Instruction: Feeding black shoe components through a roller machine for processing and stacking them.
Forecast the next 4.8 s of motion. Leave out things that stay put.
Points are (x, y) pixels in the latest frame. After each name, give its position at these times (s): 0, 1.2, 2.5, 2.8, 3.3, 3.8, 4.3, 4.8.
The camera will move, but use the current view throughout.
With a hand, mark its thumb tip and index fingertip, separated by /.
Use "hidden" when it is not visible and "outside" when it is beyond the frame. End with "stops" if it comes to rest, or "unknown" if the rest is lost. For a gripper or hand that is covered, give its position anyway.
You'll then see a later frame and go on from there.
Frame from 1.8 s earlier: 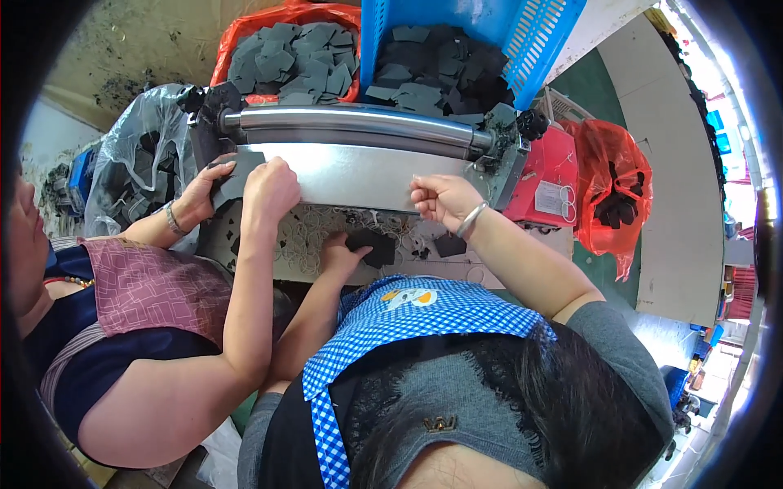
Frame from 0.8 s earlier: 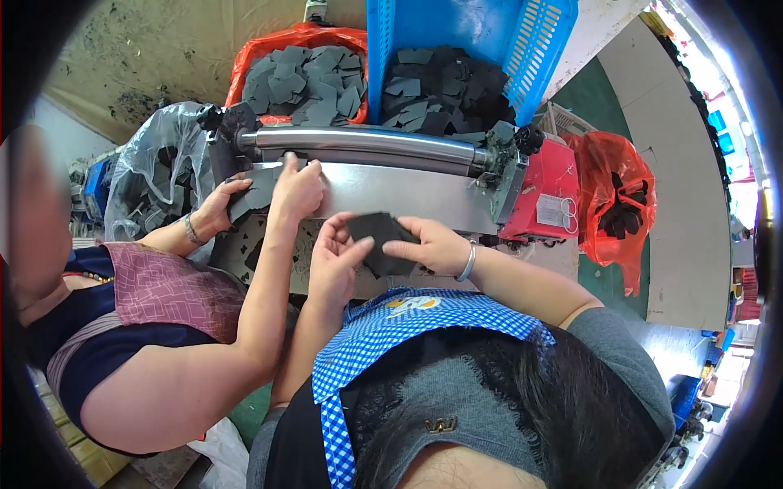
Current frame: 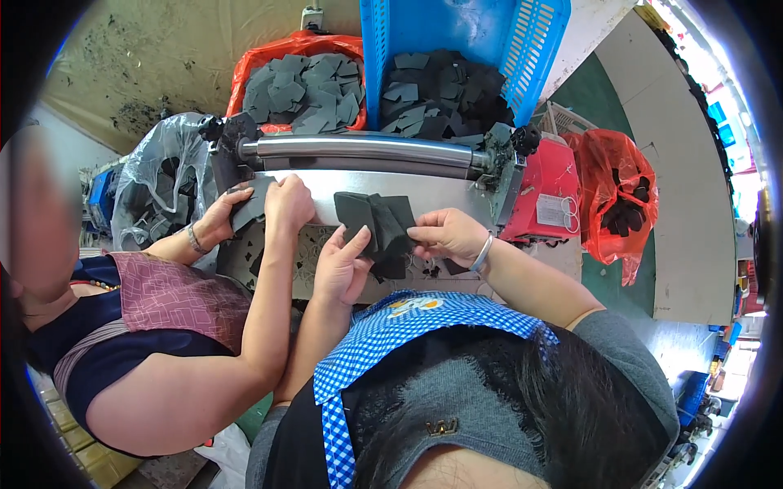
right hand: (411, 233)/(407, 231) (418, 207)/(419, 215) (411, 213)/(413, 219) (412, 208)/(412, 211) (419, 197)/(421, 205) (407, 216)/(408, 219) (411, 210)/(413, 216) (418, 214)/(421, 222)

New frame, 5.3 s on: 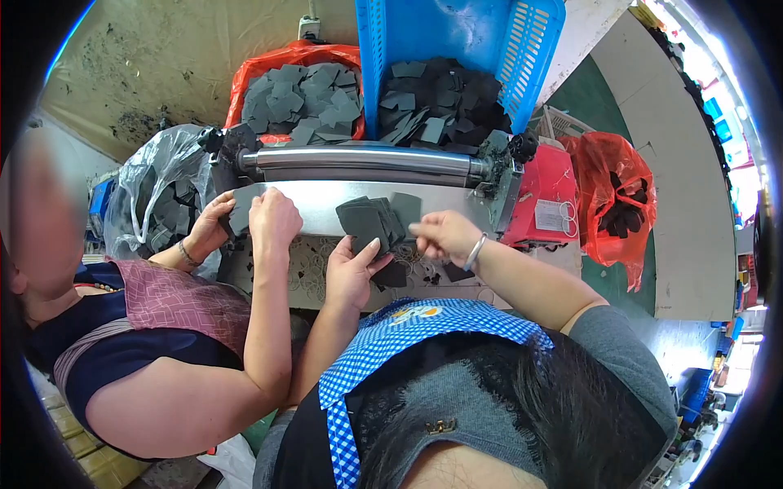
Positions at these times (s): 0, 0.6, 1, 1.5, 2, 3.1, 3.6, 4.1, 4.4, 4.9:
right hand: (420, 215)/(424, 225) (423, 210)/(428, 220) (418, 215)/(423, 221) (418, 214)/(421, 221) (413, 226)/(415, 229) (430, 196)/(433, 206) (427, 202)/(428, 210) (428, 198)/(428, 205) (409, 223)/(413, 226) (410, 227)/(414, 229)

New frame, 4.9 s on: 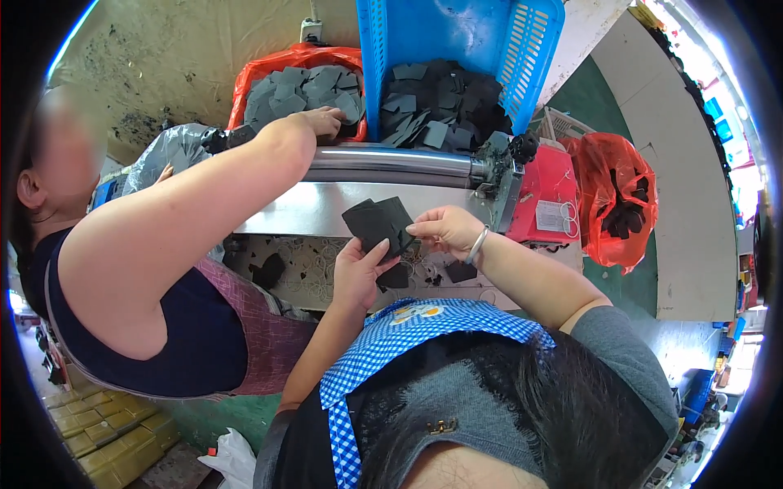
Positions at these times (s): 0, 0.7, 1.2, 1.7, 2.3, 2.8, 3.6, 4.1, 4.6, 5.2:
left hand: (385, 242)/(384, 232) (379, 237)/(377, 228) (382, 238)/(378, 229) (375, 234)/(370, 224) (384, 242)/(384, 231) (376, 238)/(370, 229) (373, 235)/(372, 230) (378, 237)/(377, 235) (371, 237)/(369, 234) (378, 241)/(375, 236)
right hand: (411, 228)/(415, 230) (433, 193)/(431, 200) (413, 222)/(412, 227) (434, 209)/(428, 217) (409, 224)/(411, 227) (437, 193)/(433, 203) (421, 215)/(422, 222) (411, 223)/(415, 232) (415, 220)/(415, 227) (407, 235)/(408, 238)

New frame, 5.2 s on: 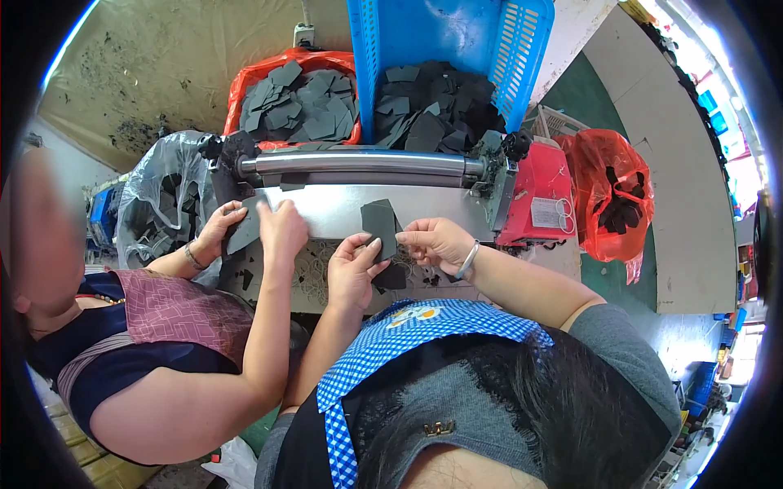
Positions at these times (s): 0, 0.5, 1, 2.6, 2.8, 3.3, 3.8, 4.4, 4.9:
stack of black shoe components: (389, 278) (389, 278) (389, 278) (377, 286) (371, 255) (375, 243) (361, 232) (368, 229) (367, 228)
left hand: (374, 241)/(371, 237) (372, 241)/(368, 237) (364, 238)/(362, 236) (372, 286)/(369, 263) (376, 262)/(377, 252) (375, 250)/(383, 240) (366, 246)/(362, 236) (373, 243)/(370, 232) (370, 242)/(369, 231)
right hand: (402, 235)/(404, 238) (412, 224)/(409, 231) (424, 207)/(422, 216) (400, 287)/(393, 275) (391, 251)/(389, 249) (401, 246)/(402, 243) (418, 224)/(423, 233) (419, 207)/(419, 216) (427, 204)/(428, 211)

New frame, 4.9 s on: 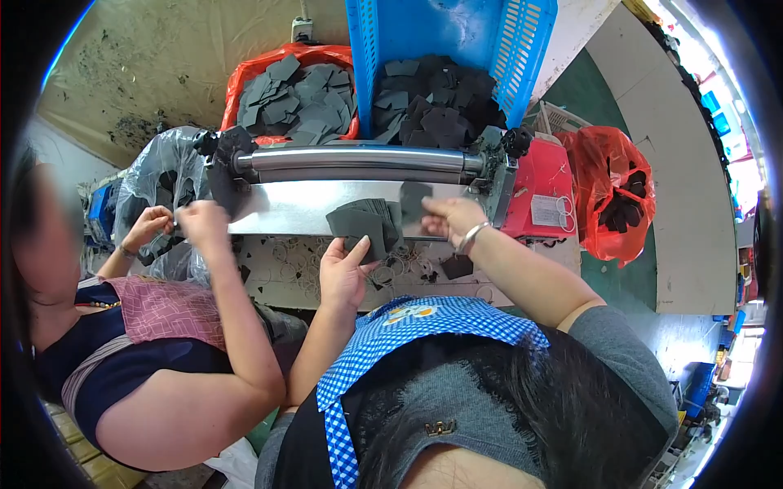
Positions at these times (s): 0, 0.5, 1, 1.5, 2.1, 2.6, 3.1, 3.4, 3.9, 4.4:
right hand: (425, 201)/(426, 208) (413, 208)/(412, 216) (410, 225)/(410, 231) (414, 218)/(409, 224) (421, 183)/(422, 182) (414, 203)/(416, 215) (400, 211)/(403, 219) (398, 216)/(399, 223) (398, 223)/(396, 225) (405, 209)/(405, 212)

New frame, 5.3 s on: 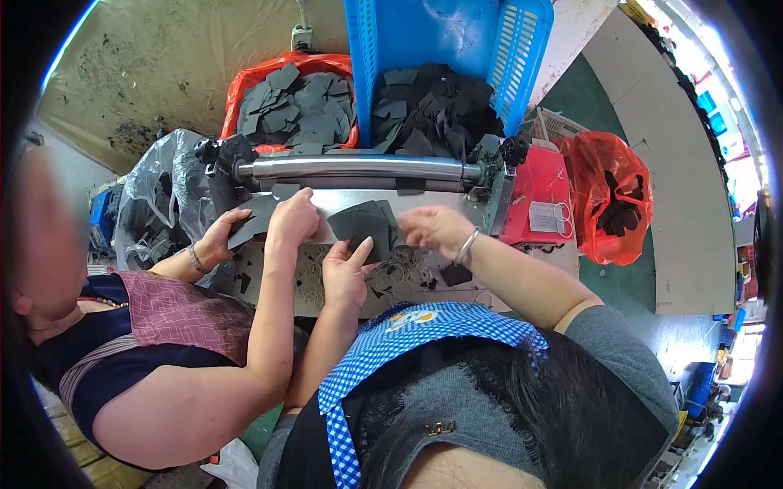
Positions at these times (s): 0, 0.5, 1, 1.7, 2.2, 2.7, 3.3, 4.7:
stack of black shoe components: (363, 229) (363, 230) (363, 230) (375, 229) (383, 228) (379, 225) (370, 220) hidden
left hand: (368, 240)/(367, 233) (370, 240)/(369, 232) (368, 240)/(367, 233) (365, 238)/(373, 237) (371, 240)/(374, 238) (366, 237)/(364, 241) (362, 235)/(363, 233) (431, 105)/(418, 90)
right hand: (410, 212)/(410, 218) (399, 227)/(401, 231) (405, 227)/(405, 234) (414, 226)/(414, 235) (405, 228)/(405, 236) (410, 221)/(411, 228) (407, 209)/(407, 220) (436, 114)/(452, 112)

